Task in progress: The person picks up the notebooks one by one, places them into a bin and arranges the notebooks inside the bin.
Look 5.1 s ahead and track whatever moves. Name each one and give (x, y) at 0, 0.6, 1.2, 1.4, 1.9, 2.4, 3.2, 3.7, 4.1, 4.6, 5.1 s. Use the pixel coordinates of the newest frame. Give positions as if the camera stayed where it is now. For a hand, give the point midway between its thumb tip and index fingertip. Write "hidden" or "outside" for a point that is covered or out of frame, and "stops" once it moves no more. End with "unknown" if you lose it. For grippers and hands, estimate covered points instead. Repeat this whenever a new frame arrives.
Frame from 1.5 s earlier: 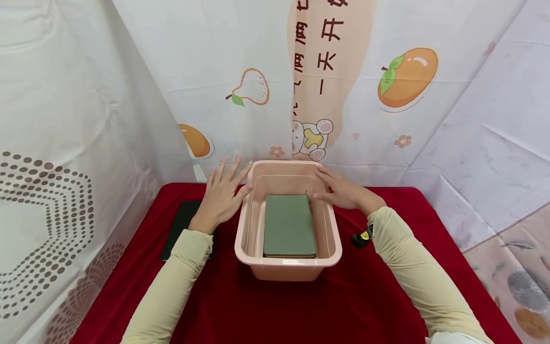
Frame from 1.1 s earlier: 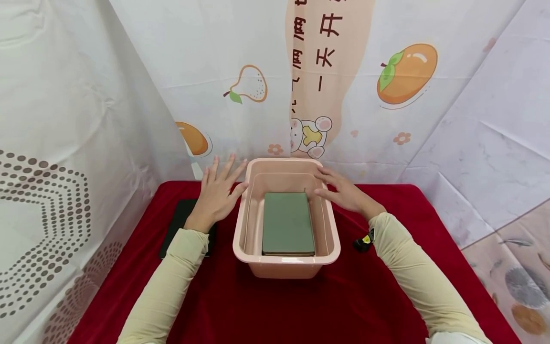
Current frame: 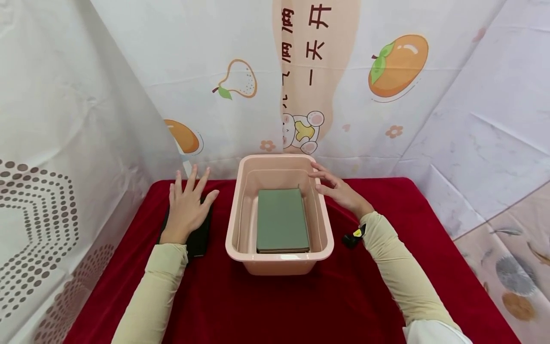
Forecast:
black notebook: (194, 232) (194, 232) (194, 232) (194, 232) (194, 232) (194, 232) (189, 226) (188, 225) (188, 223) (188, 222) (185, 219)
left hand: (208, 180) (193, 188) (185, 203) (182, 209) (177, 216) (174, 221) (174, 222) (173, 218) (172, 213) (167, 208) (162, 204)

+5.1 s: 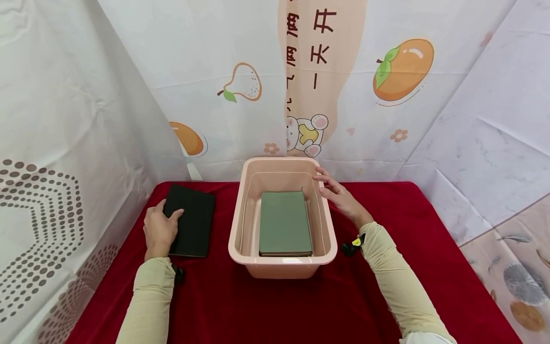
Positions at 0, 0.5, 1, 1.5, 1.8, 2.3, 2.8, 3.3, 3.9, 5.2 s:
black notebook: (188, 221) (186, 212) (188, 200) (189, 189) (192, 182) (204, 171) (219, 169) (238, 166) (259, 170) (283, 182)
left hand: (166, 205) (164, 194) (163, 182) (160, 171) (159, 164) (172, 154) (187, 149) (207, 144) (230, 145) (258, 155)

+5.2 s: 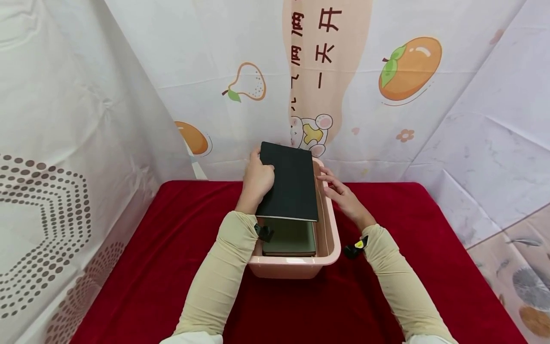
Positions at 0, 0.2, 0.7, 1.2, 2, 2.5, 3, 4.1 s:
black notebook: (287, 182) (289, 187) (290, 196) (287, 202) (289, 212) (290, 213) (287, 219) (287, 219)
left hand: (262, 155) (263, 158) (267, 167) (268, 172) (273, 183) (272, 187) (279, 186) (283, 146)

